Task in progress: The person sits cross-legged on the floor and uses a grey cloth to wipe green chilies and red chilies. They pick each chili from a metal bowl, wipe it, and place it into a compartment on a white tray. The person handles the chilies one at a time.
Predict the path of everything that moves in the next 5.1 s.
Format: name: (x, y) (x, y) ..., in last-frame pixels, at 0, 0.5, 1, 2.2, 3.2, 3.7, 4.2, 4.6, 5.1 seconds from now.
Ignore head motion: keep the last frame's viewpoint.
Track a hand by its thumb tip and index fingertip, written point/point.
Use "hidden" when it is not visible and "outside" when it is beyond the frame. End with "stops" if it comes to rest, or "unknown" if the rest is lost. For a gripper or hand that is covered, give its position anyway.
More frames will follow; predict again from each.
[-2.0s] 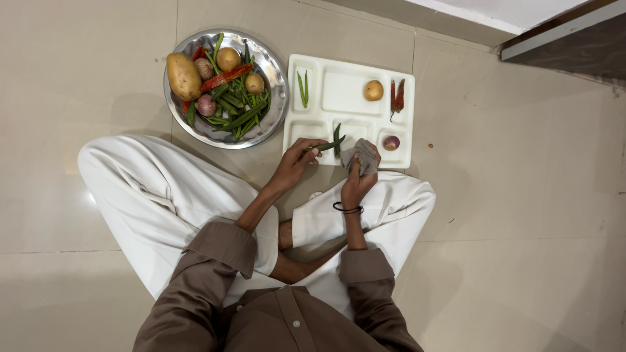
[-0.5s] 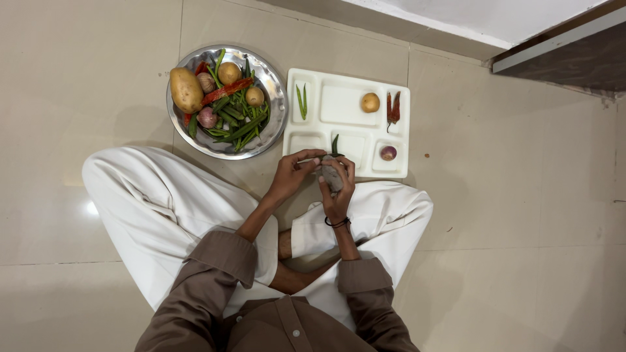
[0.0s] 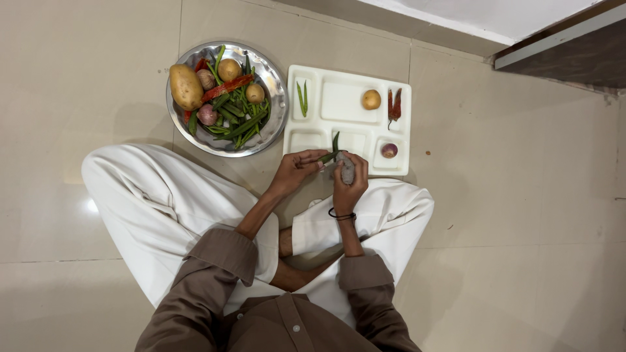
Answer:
grey cloth: (345, 169) (334, 173) (327, 176) (358, 167) (333, 177) (345, 172) (337, 173) (333, 174) (326, 174)
right hand: (338, 164)/(343, 153) (331, 167)/(335, 158) (327, 169)/(329, 159) (354, 157)/(356, 151) (329, 168)/(334, 160) (343, 162)/(348, 154) (332, 165)/(337, 157) (328, 166)/(333, 158) (323, 166)/(328, 158)

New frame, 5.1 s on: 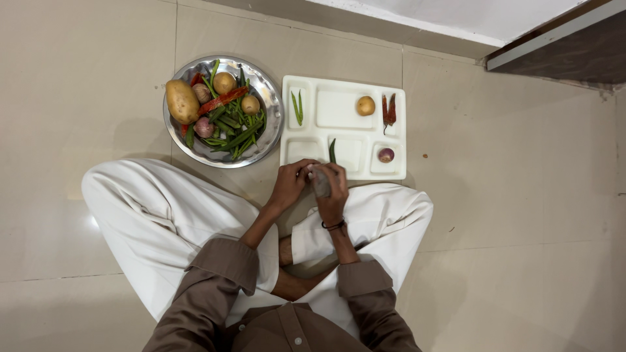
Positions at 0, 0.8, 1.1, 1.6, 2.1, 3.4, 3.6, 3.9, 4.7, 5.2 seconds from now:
grey cloth: (321, 182) (339, 178) (323, 184) (357, 174) (335, 179) (340, 176) (320, 185) (319, 185) (332, 174) (334, 178)
right hand: (318, 174)/(322, 166) (333, 168)/(338, 160) (321, 177)/(326, 168) (352, 164)/(357, 159) (329, 170)/(334, 162) (333, 167)/(338, 160) (319, 179)/(324, 169) (319, 180)/(321, 168) (330, 170)/(332, 158) (327, 173)/(331, 164)

